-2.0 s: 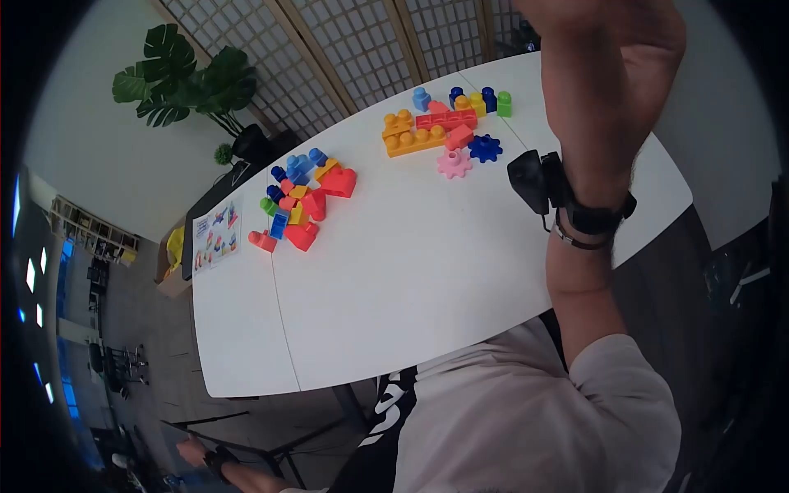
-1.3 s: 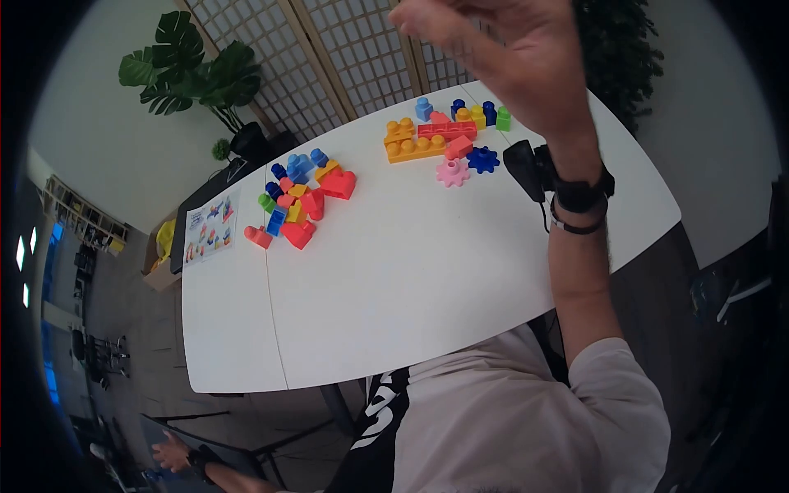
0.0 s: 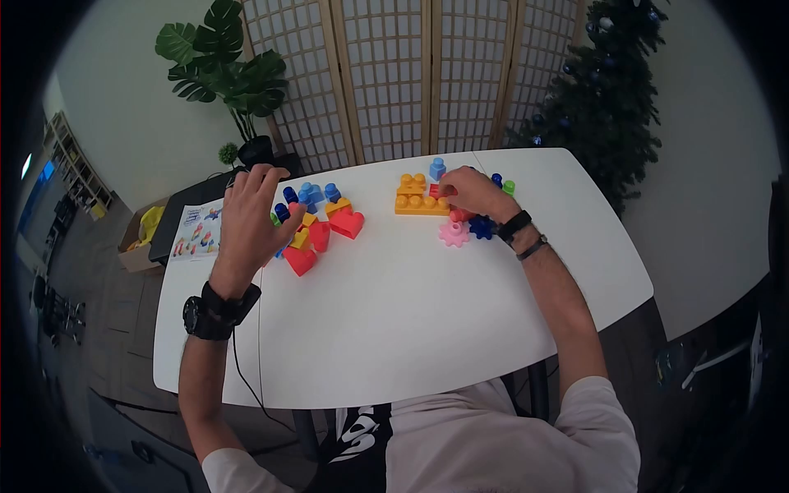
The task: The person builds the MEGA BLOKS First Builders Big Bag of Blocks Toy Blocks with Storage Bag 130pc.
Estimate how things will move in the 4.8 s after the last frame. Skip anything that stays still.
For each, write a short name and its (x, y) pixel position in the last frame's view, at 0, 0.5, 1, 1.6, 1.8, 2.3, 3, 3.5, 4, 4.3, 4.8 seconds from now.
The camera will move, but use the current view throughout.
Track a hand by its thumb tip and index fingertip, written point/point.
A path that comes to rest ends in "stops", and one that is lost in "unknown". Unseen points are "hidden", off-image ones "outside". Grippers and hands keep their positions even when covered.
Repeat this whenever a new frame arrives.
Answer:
red two-stud block: (348, 223) (348, 223) (348, 223) (345, 221) (367, 226) (393, 252) stops
red sloped block: (300, 260) (300, 260) (301, 257) (304, 261) (304, 260) (312, 270) (355, 252) (366, 255) stops
red sloped block: (319, 235) (319, 235) (319, 235) (319, 235) (319, 235) (319, 235) (319, 235) (319, 235) (319, 235) (321, 233) (379, 215)
left hand: (296, 204)/(282, 170) (289, 250)/(282, 235) (292, 267)/(298, 243) (300, 252)/(297, 241) (298, 261)/(296, 248) (316, 275)/(305, 256) (362, 265)/(359, 241) (376, 268)/(373, 246) (351, 242)/(345, 213) (318, 237)/(324, 215) (367, 209)/(372, 194)
right hand: (448, 199)/(444, 192) (462, 195)/(462, 188) (450, 193)/(448, 188) (343, 225)/(362, 214) (369, 232)/(370, 216) (397, 262)/(394, 242) (466, 189)/(466, 183) (410, 259)/(403, 234) (401, 254)/(402, 225) (405, 223)/(405, 206) (391, 229)/(382, 199)

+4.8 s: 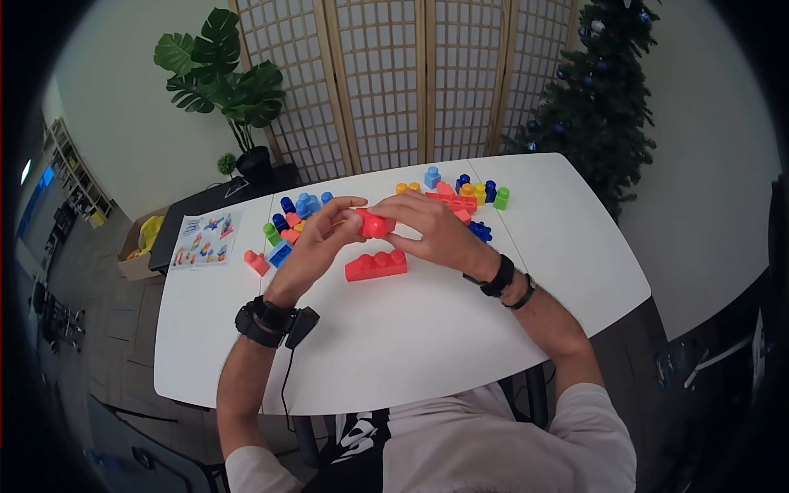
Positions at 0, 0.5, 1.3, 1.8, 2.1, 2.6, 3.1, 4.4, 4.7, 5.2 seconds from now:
red two-stud block: (390, 264) (389, 263) (386, 265) (385, 268) (385, 268) (385, 268) (385, 268) (390, 279) (399, 283) (400, 283)
red sloped block: (360, 269) (360, 265) (359, 267) (356, 275) (356, 275) (356, 275) (356, 275) (362, 279) stops
red sloped block: (374, 224) (418, 258) (410, 260) (415, 261) (415, 261) (415, 261) (415, 261) (424, 269) (434, 275) (435, 275)
long coral four-stud block: (454, 202) (454, 202) (454, 202) (442, 199) (432, 191) (370, 221) (379, 247) (388, 266) (397, 270) (398, 269)
long orange four-stud block: (416, 214) (416, 214) (416, 214) (416, 214) (416, 214) hidden hidden (414, 215) (399, 223) (386, 229)
left hand: (362, 219)/(367, 204) (371, 277)/(369, 252) (375, 280)/(373, 251) (357, 252)/(344, 216) (351, 240)/(342, 205) (355, 237)/(351, 209) (361, 260)/(356, 240) (372, 280)/(367, 257) (379, 286)/(376, 263) (382, 282)/(377, 257)
right hand: (386, 238)/(376, 209) (423, 267)/(416, 247) (403, 273)/(398, 252) (453, 202)/(457, 194) (438, 193)/(442, 183) (392, 204)/(388, 205) (407, 248)/(403, 231) (417, 215)/(417, 195) (419, 225)/(415, 215) (404, 229)/(400, 212)

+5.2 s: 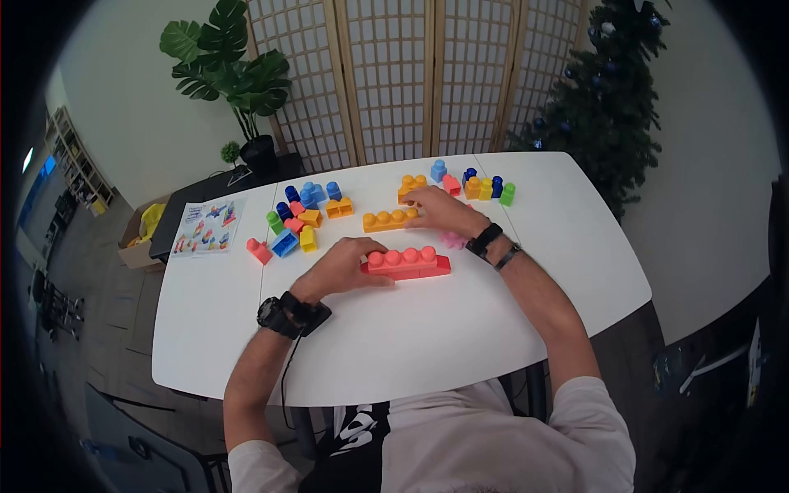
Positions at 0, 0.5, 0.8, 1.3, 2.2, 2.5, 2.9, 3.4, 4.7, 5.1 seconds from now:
yellow single-stud block: hidden (316, 242) (335, 240) (350, 241) (314, 251) stops
orange single-stud block: (309, 218) hidden hidden hidden hidden (321, 229) (312, 227) stops
coral single-stud block: (293, 224) (293, 224) (293, 224) (293, 224) (293, 224) (293, 224) (293, 224) (289, 227) (369, 214) (369, 213)
coral single-stud block: (461, 215) (461, 215) (461, 215) (461, 215) (461, 215) (461, 215) (457, 213) (458, 209) (406, 189) (383, 211)
orange two-stud block: (339, 208) (339, 208) (339, 208) (339, 208) (355, 205) (338, 207) stops
left hand: (386, 274)/(382, 249) (314, 222)/(315, 216) (335, 234)/(335, 223) (353, 249)/(338, 235) (364, 218)/(358, 198) (323, 233)/(314, 217) (277, 193)/(275, 185) (286, 233)/(284, 215) (370, 226)/(369, 212) (370, 227)/(370, 211)
right hand: (409, 221)/(406, 204) (448, 169)/(446, 167) (441, 177)/(438, 176) (429, 183)/(425, 179) (428, 182)/(427, 177) (457, 207)/(450, 198) (464, 220)/(457, 208) (461, 216)/(458, 204) (406, 194)/(408, 180) (386, 217)/(387, 202)

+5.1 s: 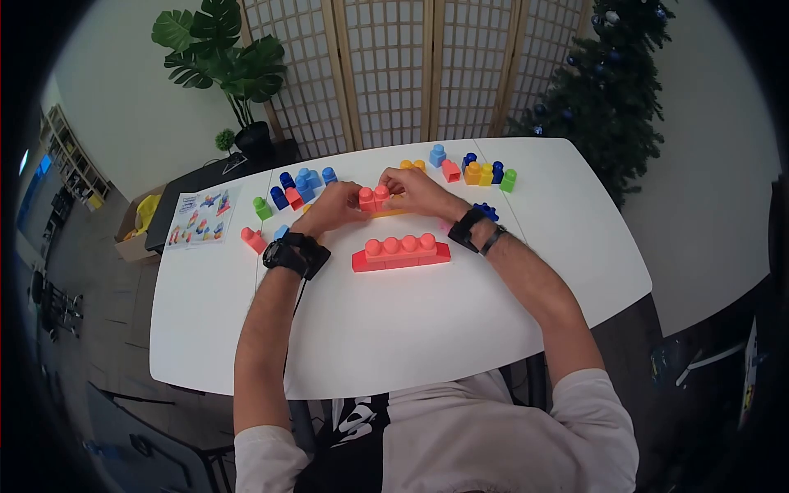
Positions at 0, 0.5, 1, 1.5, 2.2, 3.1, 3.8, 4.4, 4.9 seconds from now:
red two-stud block: (402, 263) (402, 263) (402, 263) (402, 263) (402, 263) (402, 263) (393, 235) stops
red sloped block: (366, 265) (366, 265) (366, 265) (366, 265) (366, 265) (366, 265) (362, 233) (361, 231) (361, 239)
red sloped block: (439, 255) (439, 255) (439, 255) (439, 255) (439, 255) (439, 255) (415, 227) (422, 227) (428, 226)
long coral four-stud block: (401, 248) (401, 248) (401, 248) (401, 248) (401, 248) (401, 248) (393, 219) stops
coral single-stud block: (293, 197) (293, 197) (293, 206) (329, 163) (395, 199) stops
coral single-stud block: (451, 171) (450, 176) (450, 179) (452, 178) (434, 175) (412, 201) stops
left hand: (367, 214)/(367, 197) (304, 184)/(302, 177) (295, 205)/(286, 201) (324, 168)/(330, 148) (389, 208)/(392, 188) (371, 229)/(367, 176) (376, 239)/(376, 200) (377, 240)/(375, 198) (333, 184)/(324, 175)
right hand: (384, 204)/(384, 188) (440, 159)/(444, 154) (453, 172)/(453, 166) (451, 171)/(447, 161) (434, 168)/(432, 157) (411, 217)/(404, 174) (409, 232)/(401, 198) (410, 235)/(399, 197) (423, 185)/(418, 174)

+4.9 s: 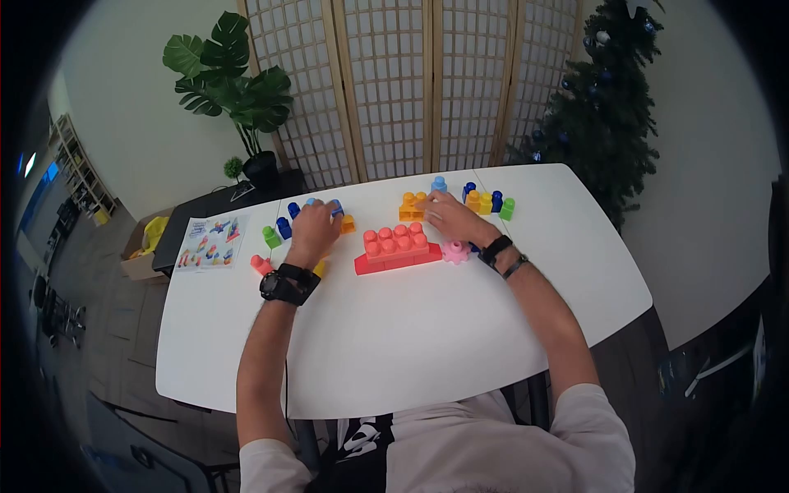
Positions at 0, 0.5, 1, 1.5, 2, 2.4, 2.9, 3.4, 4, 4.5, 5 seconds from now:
orange two-stud block: (346, 224) (349, 229) (342, 224) (342, 243) (366, 217) (387, 235) stops
orange two-stud block: (412, 213) (431, 218) (434, 220) (433, 221) (438, 220) (440, 216) (402, 233) stops
left hand: (339, 215)/(331, 206) (351, 230)/(340, 219) (349, 236)/(341, 212) (345, 259)/(346, 227) (366, 227)/(364, 199) (387, 250)/(386, 222) (389, 253)/(386, 218) (388, 253)/(384, 214) (389, 252)/(386, 217) (391, 255)/(387, 216) (386, 261)/(382, 208)
right hand: (424, 215)/(420, 205) (428, 212)/(431, 201) (445, 217)/(429, 201) (445, 228)/(428, 201) (437, 234)/(431, 206) (438, 230)/(433, 202) (404, 254)/(393, 221) (401, 259)/(402, 224) (405, 264)/(404, 226) (395, 261)/(394, 227) (398, 265)/(394, 224)

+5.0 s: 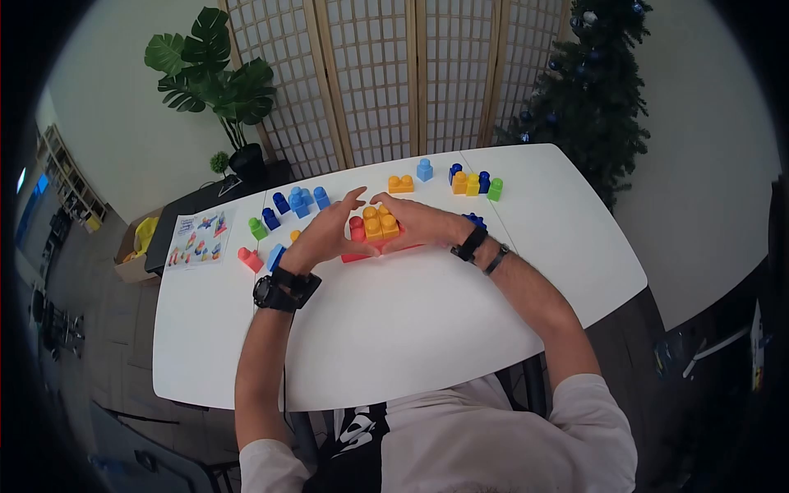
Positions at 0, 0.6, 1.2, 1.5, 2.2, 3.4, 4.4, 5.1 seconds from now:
orange single-stud block: (295, 235) (298, 234) (353, 215) (353, 215) (352, 214) stops
orange single-stud block: (460, 182) (458, 184) (429, 184) (402, 207) (399, 205) stops
left hand: (373, 247)/(366, 193) (300, 238)/(301, 223) (354, 217)/(356, 201) (356, 219)/(356, 202) (358, 218)/(355, 204) (280, 271)/(287, 236) (358, 243)/(348, 183) (364, 243)/(357, 192)
right hand: (384, 250)/(379, 208) (461, 182)/(457, 172) (436, 177)/(433, 168) (402, 196)/(397, 187) (399, 204)/(396, 195) (396, 200)/(393, 190) (396, 205)/(391, 194) (406, 178)/(401, 175)

